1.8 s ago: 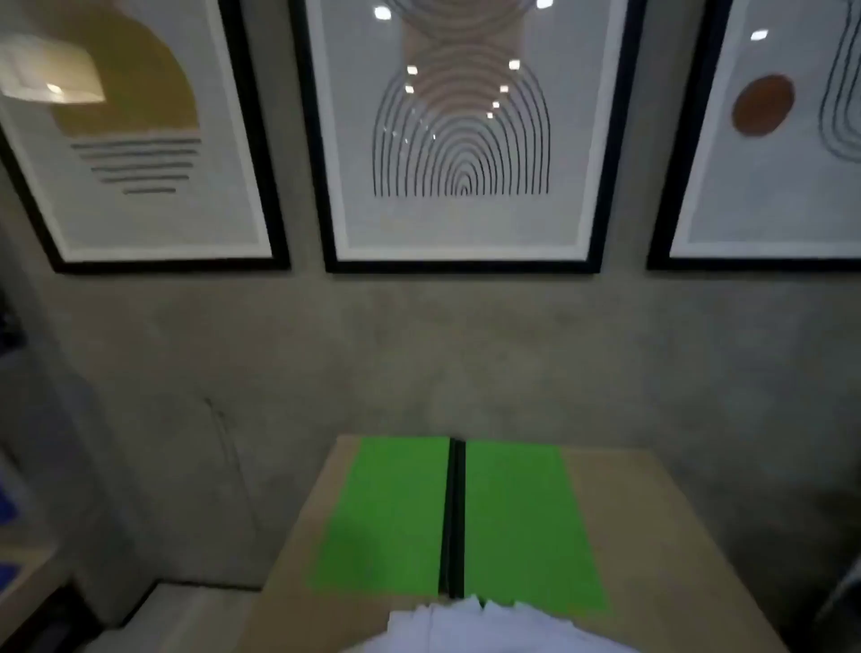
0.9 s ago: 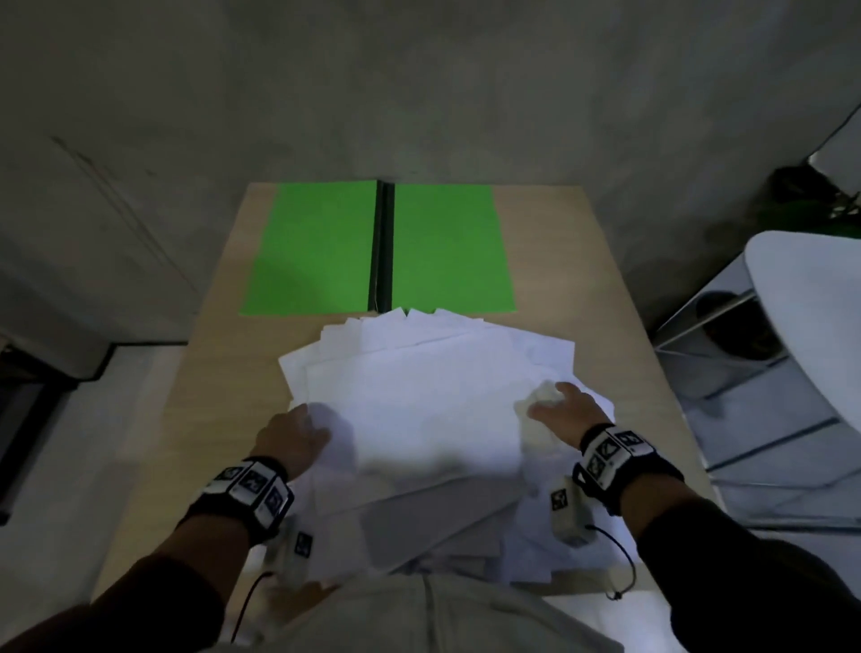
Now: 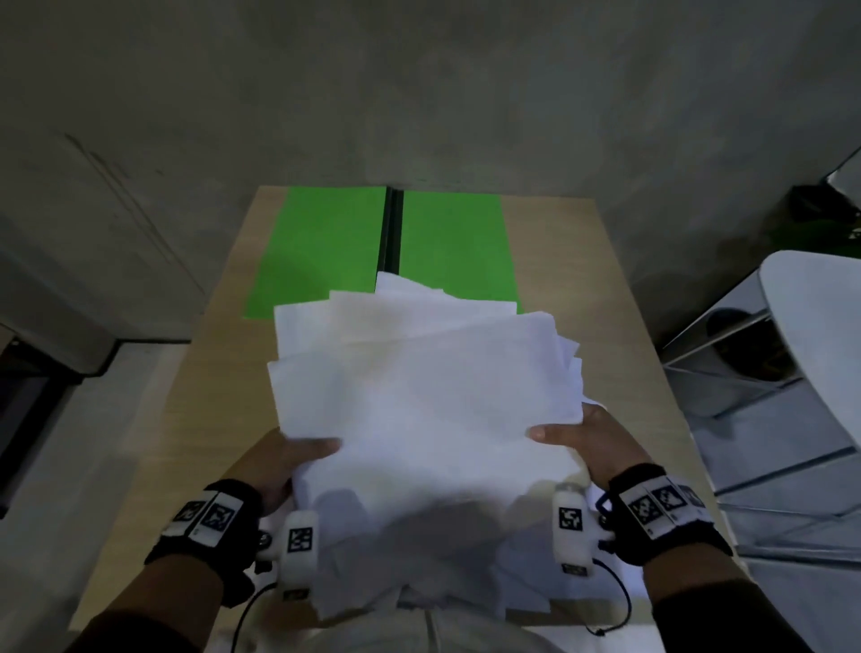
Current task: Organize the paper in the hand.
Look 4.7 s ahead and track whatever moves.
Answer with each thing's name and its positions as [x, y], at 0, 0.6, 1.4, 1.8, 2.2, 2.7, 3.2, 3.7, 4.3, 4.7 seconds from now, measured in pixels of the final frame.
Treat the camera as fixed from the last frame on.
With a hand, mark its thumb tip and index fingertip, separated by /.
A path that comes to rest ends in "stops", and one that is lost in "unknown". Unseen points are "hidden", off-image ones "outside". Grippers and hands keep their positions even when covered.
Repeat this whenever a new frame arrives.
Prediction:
stack of white paper: [430, 404] [435, 360] [429, 384] [443, 345] [437, 377] [407, 379] [392, 357] [316, 346] [421, 349] [417, 367]
left hand: [347, 452]/[346, 419] [316, 411]/[309, 387] [312, 415]/[318, 359] [353, 389]/[346, 365] [345, 417]/[351, 362] [350, 413]/[361, 363] [305, 341]/[315, 320] [228, 313]/[240, 313] [316, 336]/[338, 339] [312, 316]/[351, 324]
right hand: [533, 444]/[523, 411] [553, 424]/[554, 385] [543, 412]/[564, 356] [542, 386]/[548, 364] [532, 381]/[536, 368] [464, 365]/[475, 299] [521, 368]/[529, 379] [691, 351]/[686, 354] [513, 388]/[505, 352] [477, 380]/[477, 354]

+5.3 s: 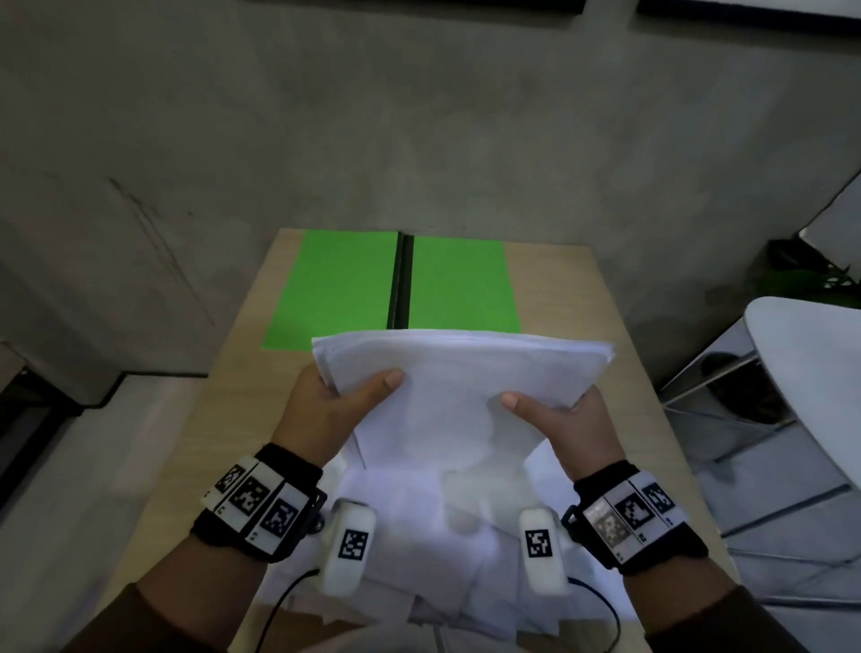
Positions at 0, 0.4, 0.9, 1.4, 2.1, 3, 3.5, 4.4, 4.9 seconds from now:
stack of white paper: [455, 397] [457, 391] [406, 393] [298, 417] [253, 457] [224, 446] [247, 458] [290, 458] [302, 400]
bunch of loose white sheets: hidden hidden hidden [483, 456] [455, 477] [460, 454] [510, 448] [509, 350] [444, 419]
left hand: [399, 377]/[391, 359] [411, 393]/[404, 379] [364, 401]/[351, 411] [261, 436]/[250, 429] [234, 483]/[218, 483] [189, 482]/[178, 483] [201, 482]/[196, 487] [240, 456]/[240, 460] unknown
right hand: [507, 403]/[516, 374] [489, 417]/[506, 397] [492, 406]/[491, 401] [521, 423]/[521, 405] [471, 454]/[502, 438] [514, 453]/[525, 441] [577, 428]/[596, 416] [583, 351]/[571, 345] [507, 417]/[510, 406]

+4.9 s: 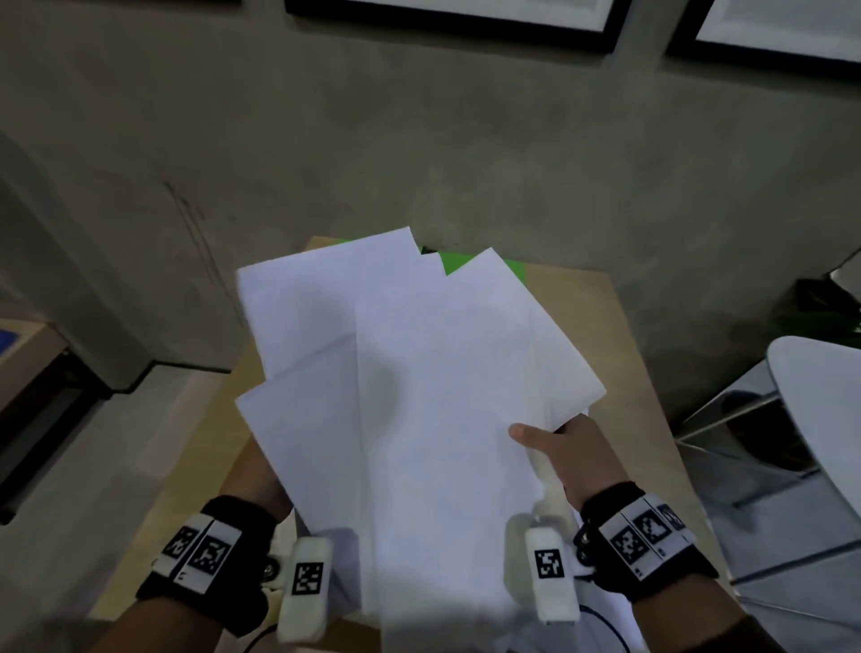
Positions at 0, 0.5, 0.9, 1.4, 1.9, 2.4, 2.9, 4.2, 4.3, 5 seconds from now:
stack of white paper: [318, 394] [335, 339] [430, 437] [425, 434] [452, 396] [449, 419] [452, 416] [288, 423] [285, 425] [301, 421]
bunch of loose white sheets: [451, 424] [469, 431] hidden hidden hidden hidden hidden hidden hidden hidden
bunch of loose white sheets: hidden hidden hidden hidden hidden hidden hidden [477, 474] [473, 482] [571, 376]
right hand: [512, 428]/[515, 418] [554, 417]/[555, 422] [519, 385]/[517, 363] [502, 431]/[502, 432] [493, 416]/[498, 400] [493, 426]/[504, 423] [483, 449]/[494, 442] [509, 464]/[530, 457] [494, 501]/[515, 477] [589, 403]/[601, 397]

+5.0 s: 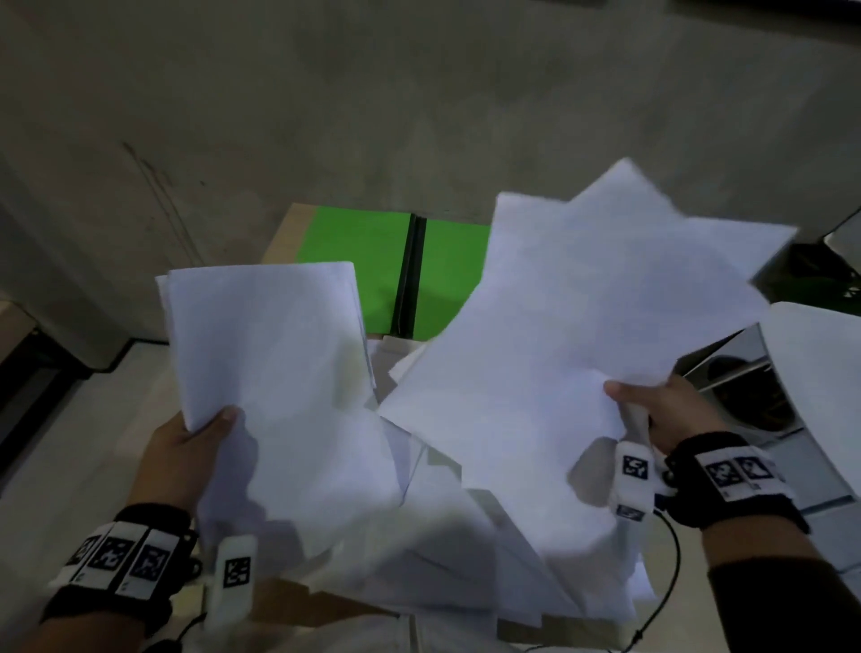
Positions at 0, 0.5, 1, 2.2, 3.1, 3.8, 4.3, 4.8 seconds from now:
stack of white paper: [289, 404] [336, 405] [346, 354] [436, 388] [605, 376] [666, 382] [659, 393] [634, 418]
bunch of loose white sheets: [572, 350] [452, 352] [503, 334] hidden hidden hidden hidden hidden
bunch of loose white sheets: hidden hidden hidden hidden [409, 425] [447, 462] [448, 467] [438, 432]
left hand: [234, 411]/[237, 415] [352, 399]/[353, 424] [322, 418]/[330, 427] [382, 383]/[377, 359] [428, 419]/[434, 428] [457, 437]/[460, 428] [435, 447]/[429, 404] [396, 404]/[400, 388]
right hand: [592, 379]/[602, 371] [514, 360]/[516, 355] [565, 354]/[563, 354] [478, 399]/[492, 381] [629, 410]/[644, 401] [676, 421]/[673, 421] [672, 445]/[689, 430] [660, 463]/[671, 457]

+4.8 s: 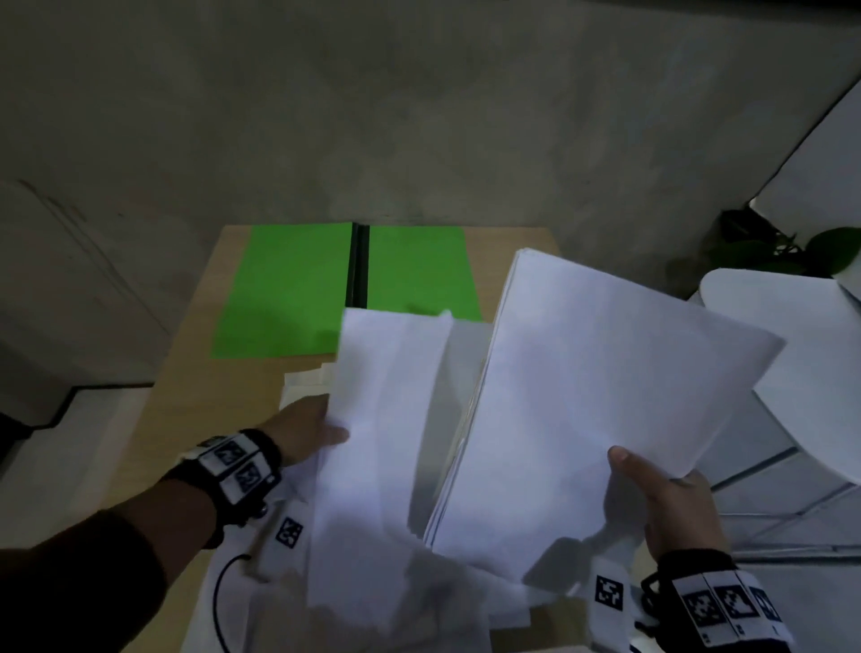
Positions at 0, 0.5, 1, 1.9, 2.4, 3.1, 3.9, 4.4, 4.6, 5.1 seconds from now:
stack of white paper: [585, 411] [575, 382] [406, 389] [405, 391] [404, 410] [391, 411] [135, 430] [121, 448] [115, 435] [160, 417]
bunch of loose white sheets: [397, 451] [324, 344] hidden hidden hidden hidden hidden hidden hidden hidden
bunch of loose white sheets: hidden hidden hidden hidden hidden hidden [352, 489] [358, 497] [371, 485] [439, 455]
left hand: [349, 430]/[353, 411] [249, 402]/[256, 394] [336, 417]/[336, 406] [347, 385]/[334, 355] [324, 372]/[315, 348] [347, 442]/[337, 423] [109, 475]/[89, 459] [84, 500]/[66, 489] [88, 489]/[72, 481] [123, 459]/[104, 448]
right hand: [612, 454]/[624, 445] [574, 427]/[583, 434] [514, 361]/[489, 366] [469, 390]/[470, 375] [480, 377]/[482, 368] [437, 429]/[450, 417] [402, 495]/[398, 458] [390, 512]/[394, 457] [412, 494]/[414, 459] [473, 487]/[512, 470]

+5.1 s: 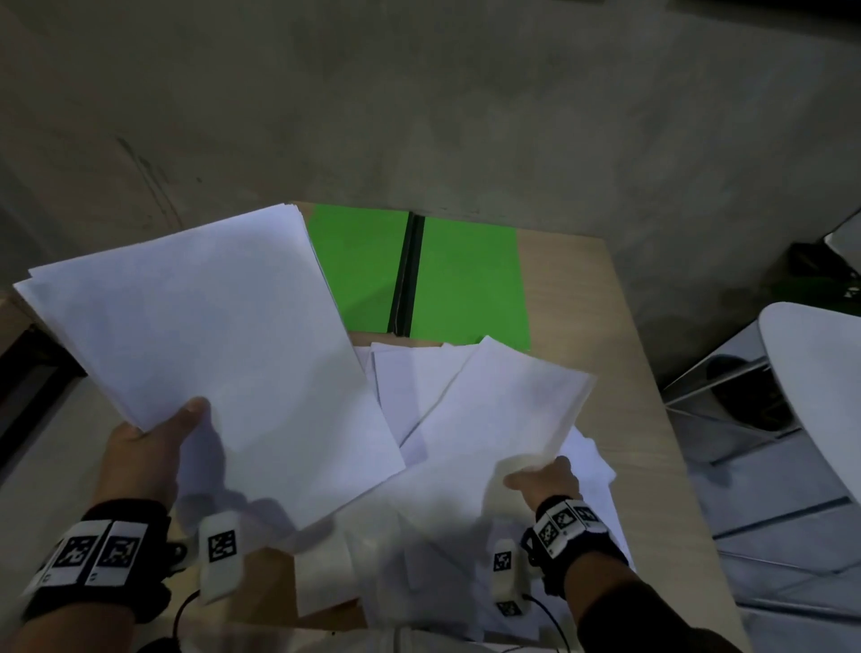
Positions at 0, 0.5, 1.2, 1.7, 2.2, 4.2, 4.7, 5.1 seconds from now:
stack of white paper: [229, 364] [262, 374] [365, 357] [430, 358] [440, 386] hidden hidden hidden
bunch of loose white sheets: [471, 444] [553, 340] [434, 377] hidden hidden hidden hidden hidden
bunch of loose white sheets: hidden hidden hidden hidden hidden [468, 450] [453, 443] [423, 467]
left hand: [195, 395]/[178, 384] [225, 390]/[221, 394] [296, 370]/[322, 372] [379, 385]/[369, 344] [391, 353]/[368, 326] unknown
right hand: [502, 480]/[542, 471] [576, 391]/[581, 396] [470, 397]/[469, 386] [475, 398]/[488, 366] [491, 373]/[508, 348] [532, 459]/[533, 460] [507, 433]/[511, 432] [462, 469]/[496, 445]

